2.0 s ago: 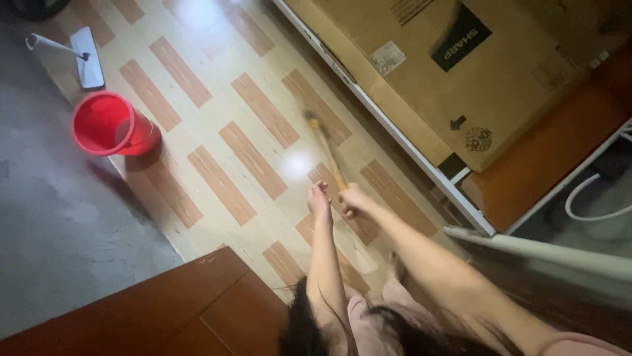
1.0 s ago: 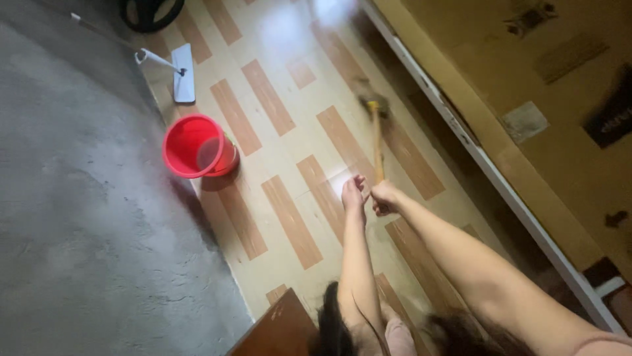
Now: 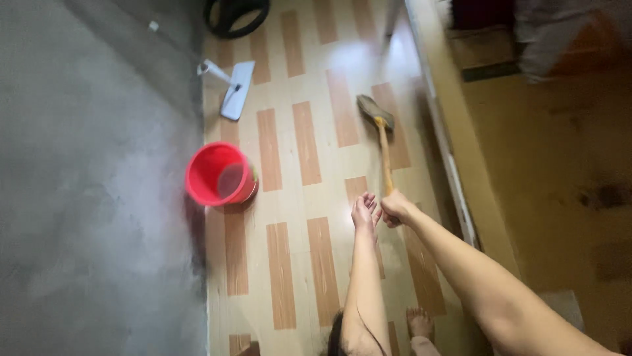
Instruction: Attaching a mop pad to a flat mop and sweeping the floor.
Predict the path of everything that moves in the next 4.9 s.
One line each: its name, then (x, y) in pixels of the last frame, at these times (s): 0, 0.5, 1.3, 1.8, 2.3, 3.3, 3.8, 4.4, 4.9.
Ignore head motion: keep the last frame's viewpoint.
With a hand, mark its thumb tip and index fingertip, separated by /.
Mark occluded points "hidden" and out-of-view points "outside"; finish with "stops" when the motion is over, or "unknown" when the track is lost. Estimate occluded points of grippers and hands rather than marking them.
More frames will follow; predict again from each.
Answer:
broom with a wooden handle: (383, 146) (308, 164) (348, 144) (290, 224) (328, 238) (359, 203) (303, 213) (239, 242) (307, 265)
left hand: (359, 195)/(367, 191) (320, 202)/(326, 197) (314, 216)/(320, 209) (303, 251)/(310, 241) (319, 259)/(324, 250) (336, 242)/(341, 234) (264, 288)/(270, 277) (199, 305)/(210, 298) (235, 297)/(242, 290)
right hand: (385, 205)/(384, 212) (357, 207)/(356, 203) (370, 187)/(372, 186) (344, 269)/(341, 262) (389, 235)/(382, 230) (404, 242)/(401, 235) (321, 255)/(319, 253) (277, 266)/(279, 261) (359, 297)/(357, 284)

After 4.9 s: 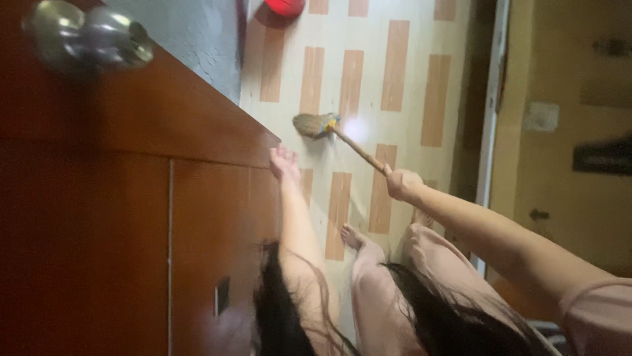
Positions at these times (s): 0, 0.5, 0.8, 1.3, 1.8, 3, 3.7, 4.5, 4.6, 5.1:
broom with a wooden handle: (345, 138) (399, 153) (366, 205) (353, 158) (327, 200) (266, 285) (239, 275) outside outside (367, 316)
left hand: (269, 150)/(272, 147) (329, 198)/(325, 194) (335, 210)/(332, 205) (328, 218)/(323, 214) (317, 225)/(319, 219) (279, 295)/(278, 288) (280, 289)/(273, 286) (366, 312)/(371, 316) (372, 321)/(375, 323) (384, 326)/(383, 327)
right hand: (389, 177)/(387, 166) (427, 199)/(428, 196) (401, 247)/(403, 244) (375, 197)/(377, 198) (378, 249)/(377, 243) (302, 284)/(315, 287) (262, 236)/(265, 235) (319, 334)/(321, 328) (330, 344)/(329, 340) (335, 317)/(339, 312)

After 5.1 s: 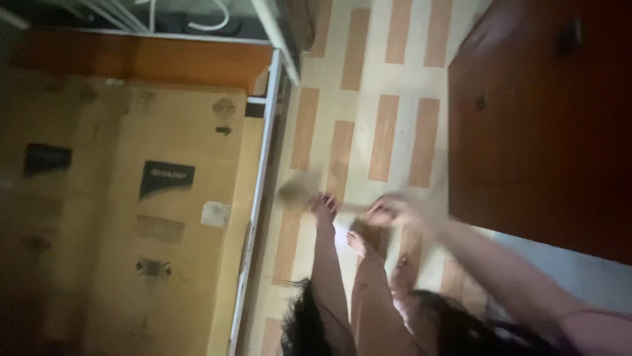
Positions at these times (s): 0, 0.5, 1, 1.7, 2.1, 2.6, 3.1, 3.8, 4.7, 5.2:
broom with a wooden handle: (341, 208) (308, 200) (360, 128) (435, 221) (423, 227) (411, 310) outside (519, 353) (490, 312) (481, 240)
left hand: (326, 195)/(327, 190) (330, 205)/(325, 193) (329, 204)/(326, 197) (392, 255)/(401, 256) (406, 254)/(410, 253) (416, 272)/(419, 270) (434, 304)/(435, 303) (491, 291)/(495, 297) (480, 229)/(482, 229) (479, 195)/(485, 206)
right hand: (376, 211)/(371, 214) (355, 229)/(352, 229) (360, 188)/(362, 180) (445, 270)/(442, 272) (422, 273)/(413, 272) (396, 351)/(397, 339) outside outside (441, 266)/(430, 264) (443, 213)/(444, 213)

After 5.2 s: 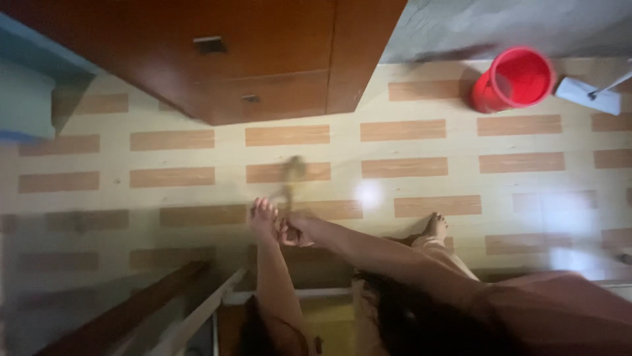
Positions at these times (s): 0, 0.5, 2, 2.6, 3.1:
broom with a wooden handle: (290, 190) (333, 166) (320, 186) (270, 145) (282, 134)
left hand: (255, 199)/(261, 191) (275, 189)/(281, 182) (284, 182)/(282, 177) (288, 176)/(290, 172) (293, 160)/(294, 152)
right hand: (282, 223)/(283, 225) (318, 212)/(321, 216) (337, 185)/(339, 180) (321, 151)/(319, 152) (333, 143)/(325, 140)

